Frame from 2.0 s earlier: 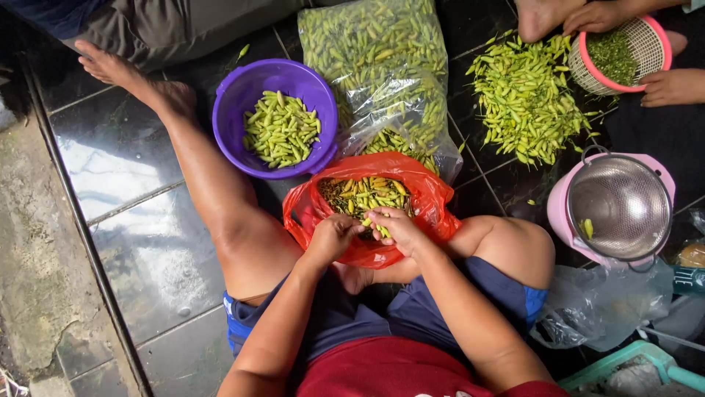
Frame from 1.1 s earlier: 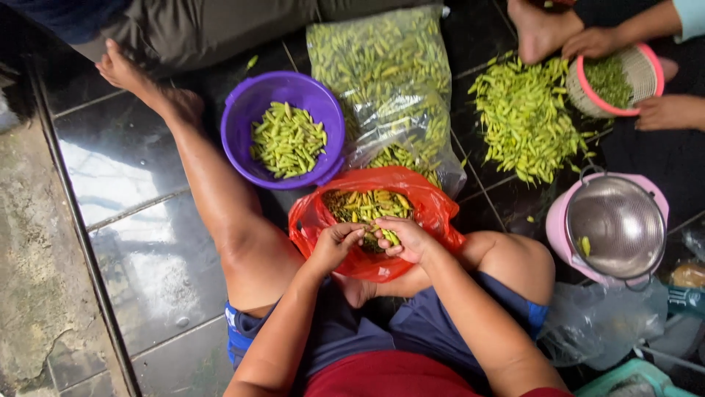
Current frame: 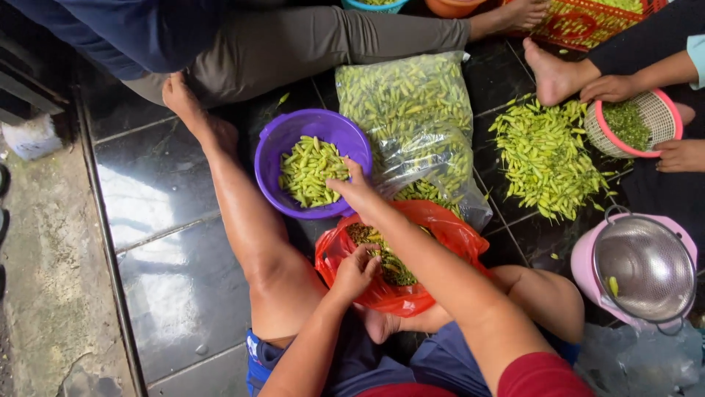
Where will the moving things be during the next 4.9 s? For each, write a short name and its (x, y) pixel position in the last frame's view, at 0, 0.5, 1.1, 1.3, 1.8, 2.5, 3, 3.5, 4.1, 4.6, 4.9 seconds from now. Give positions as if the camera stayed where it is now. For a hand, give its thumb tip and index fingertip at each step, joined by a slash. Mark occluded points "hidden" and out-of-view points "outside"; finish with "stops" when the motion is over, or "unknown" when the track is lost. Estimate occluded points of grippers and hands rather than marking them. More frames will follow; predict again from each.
red plastic bag of chilies: (399, 257) (418, 263) (406, 238) (421, 228) (418, 228) (433, 228) stops
left hand: (379, 260)/(379, 250) (378, 252)/(382, 238) (400, 261)/(409, 237) (406, 250)/(401, 238) (418, 281)/(416, 270) (415, 274)/(415, 272) (412, 254)/(406, 248) (401, 245)/(397, 246) (401, 249)/(400, 252) (398, 243)/(397, 247) (397, 240)/(395, 244)
right hand: (325, 177)/(348, 158) (449, 277)/(449, 255) (437, 268)/(440, 258) (423, 235)/(423, 227) (435, 260)/(435, 260) (425, 258)/(431, 247) (412, 258)/(406, 244) (408, 251)/(407, 245) (414, 252)/(410, 249) (416, 250)/(414, 245) (414, 237)/(404, 243)

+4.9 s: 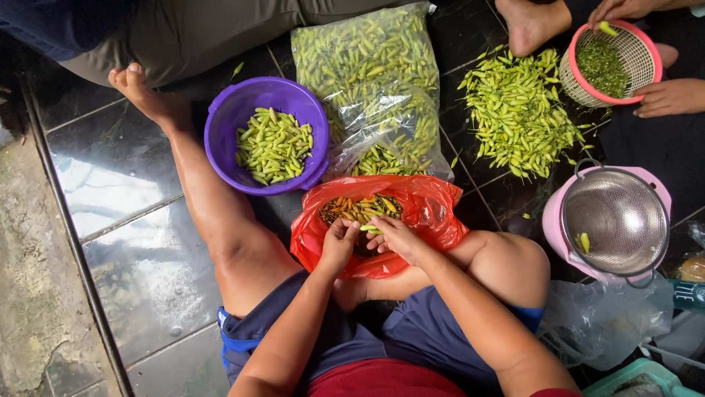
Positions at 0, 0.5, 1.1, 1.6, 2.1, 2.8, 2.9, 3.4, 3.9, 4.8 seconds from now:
red plastic bag of chilies: (377, 224) (377, 224) (377, 224) (377, 224) (377, 224) (377, 224) (377, 224) (384, 222) (383, 222) (356, 209)
handful of green chilies: (370, 228) (368, 227) (399, 237) (397, 232) (394, 226) (372, 242) (372, 242) (396, 220) (385, 228) hidden
left hand: (358, 223)/(356, 228) (358, 221)/(357, 226) (362, 265)/(358, 254) (361, 260)/(353, 249) (348, 248)/(348, 241) (357, 242)/(357, 242) (358, 244)/(358, 243) (340, 239)/(342, 233) (350, 242)/(330, 231) (330, 209)/(314, 195)
right hand: (375, 218)/(367, 224) (370, 219)/(371, 222) (394, 217)/(394, 215) (370, 233)/(371, 224) (392, 201)/(387, 211) (367, 229)/(365, 229) (367, 228)/(366, 231) (395, 201)/(395, 214) (383, 209)/(380, 217) (367, 160)/(372, 179)

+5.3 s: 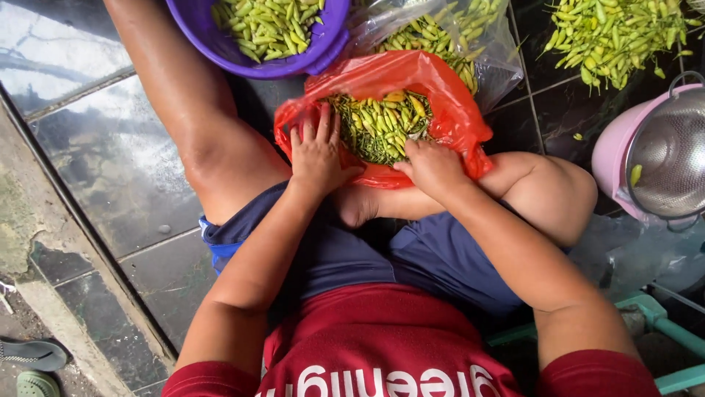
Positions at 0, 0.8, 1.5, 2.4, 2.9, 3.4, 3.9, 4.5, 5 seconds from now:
red plastic bag of chilies: (383, 120) (387, 119) (396, 127) stops
handful of green chilies: hidden hidden hidden (376, 165) (421, 145) (409, 151) (389, 151) (402, 151) (393, 154)
left hand: (359, 174)/(335, 114) (345, 146)/(339, 132) (375, 163)/(370, 142) (365, 153)/(365, 161) (355, 141)/(355, 132) (360, 154)/(352, 147) (355, 154)/(357, 148) (351, 143)/(353, 131) (366, 153)/(360, 147)
right hand: (398, 167)/(413, 154) (418, 80)/(410, 52) (378, 152)/(378, 144) (372, 169)/(373, 163) (421, 132)/(416, 124) (401, 138)/(399, 131) (389, 141)/(383, 135) (421, 119)/(396, 128) (384, 144)/(384, 135)

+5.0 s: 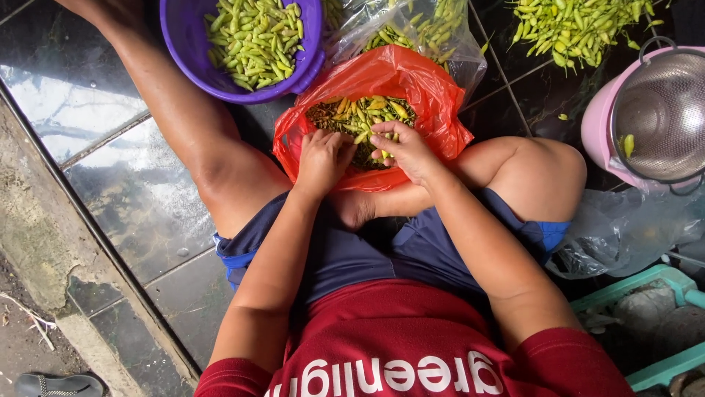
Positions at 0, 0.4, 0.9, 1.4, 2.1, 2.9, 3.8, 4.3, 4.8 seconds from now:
handful of green chilies: (383, 147) (376, 148) (391, 138) (391, 178) (385, 153) (389, 164) (406, 146) (386, 151) (379, 153)
left hand: (356, 149)/(350, 143) (362, 154)/(361, 154) (354, 152)/(350, 150) (368, 165)/(362, 161) (369, 157)/(368, 158) (364, 159)/(361, 148) (373, 155)/(373, 149) (362, 142)/(363, 142) (358, 143)/(358, 148)
right hand: (373, 139)/(373, 130) (375, 133)/(372, 131) (390, 113)/(388, 120) (389, 188)/(386, 184) (379, 138)/(377, 140) (387, 156)/(387, 166) (398, 127)/(395, 120) (372, 143)/(373, 139) (370, 142)/(370, 141)

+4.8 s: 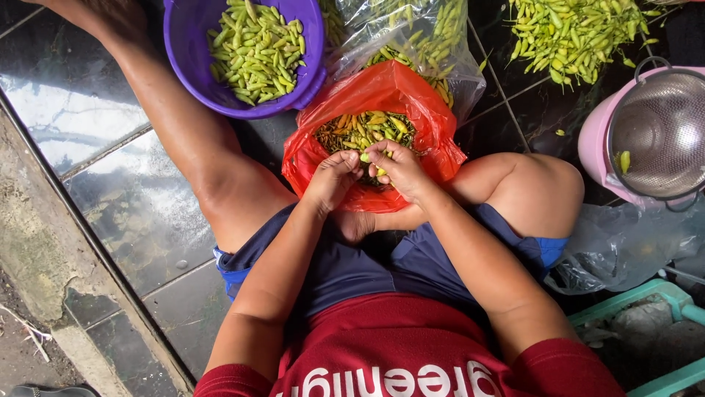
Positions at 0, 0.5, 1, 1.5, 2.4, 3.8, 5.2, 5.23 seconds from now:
handful of green chilies: (378, 163) (411, 155) (397, 157) (382, 165) (401, 153) (383, 160) (335, 118) (321, 102)
left hand: (358, 153)/(357, 157) (346, 154)/(350, 146) (344, 140)/(340, 133) (355, 147)/(355, 150) (348, 151)/(345, 151) (371, 162)/(363, 159) (345, 143)/(346, 147) (343, 141)/(345, 147)
right hand: (369, 152)/(368, 151) (416, 120)/(412, 141) (390, 135)/(390, 132) (369, 150)/(369, 145) (392, 133)/(392, 129) (370, 164)/(370, 160) (329, 95)/(326, 99) (321, 76)/(314, 79)

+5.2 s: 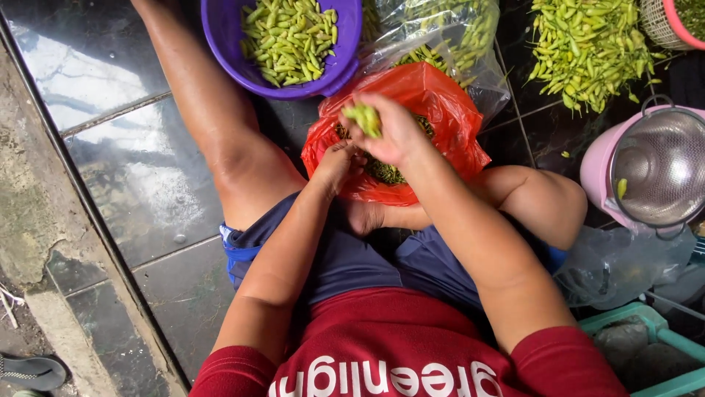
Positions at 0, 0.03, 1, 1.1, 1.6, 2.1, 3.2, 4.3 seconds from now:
handful of green chilies: (362, 118) (352, 101) hidden hidden hidden hidden hidden hidden
green chili pepper: hidden hidden hidden hidden hidden (409, 158) (396, 165) (420, 162)
left hand: (361, 145)/(361, 149) (359, 143)/(361, 148) (358, 130)/(356, 120) (360, 148)/(363, 141) (371, 183)/(372, 178) (389, 167)/(389, 158) (391, 169)/(388, 177) (377, 148)/(373, 145)
right hand: (361, 95)/(356, 98) (358, 75)/(347, 78) (423, 162)/(432, 119) (426, 147)/(431, 120) (403, 175)/(414, 163) (418, 162)/(419, 157) (400, 154)/(396, 156) (412, 143)/(413, 140)

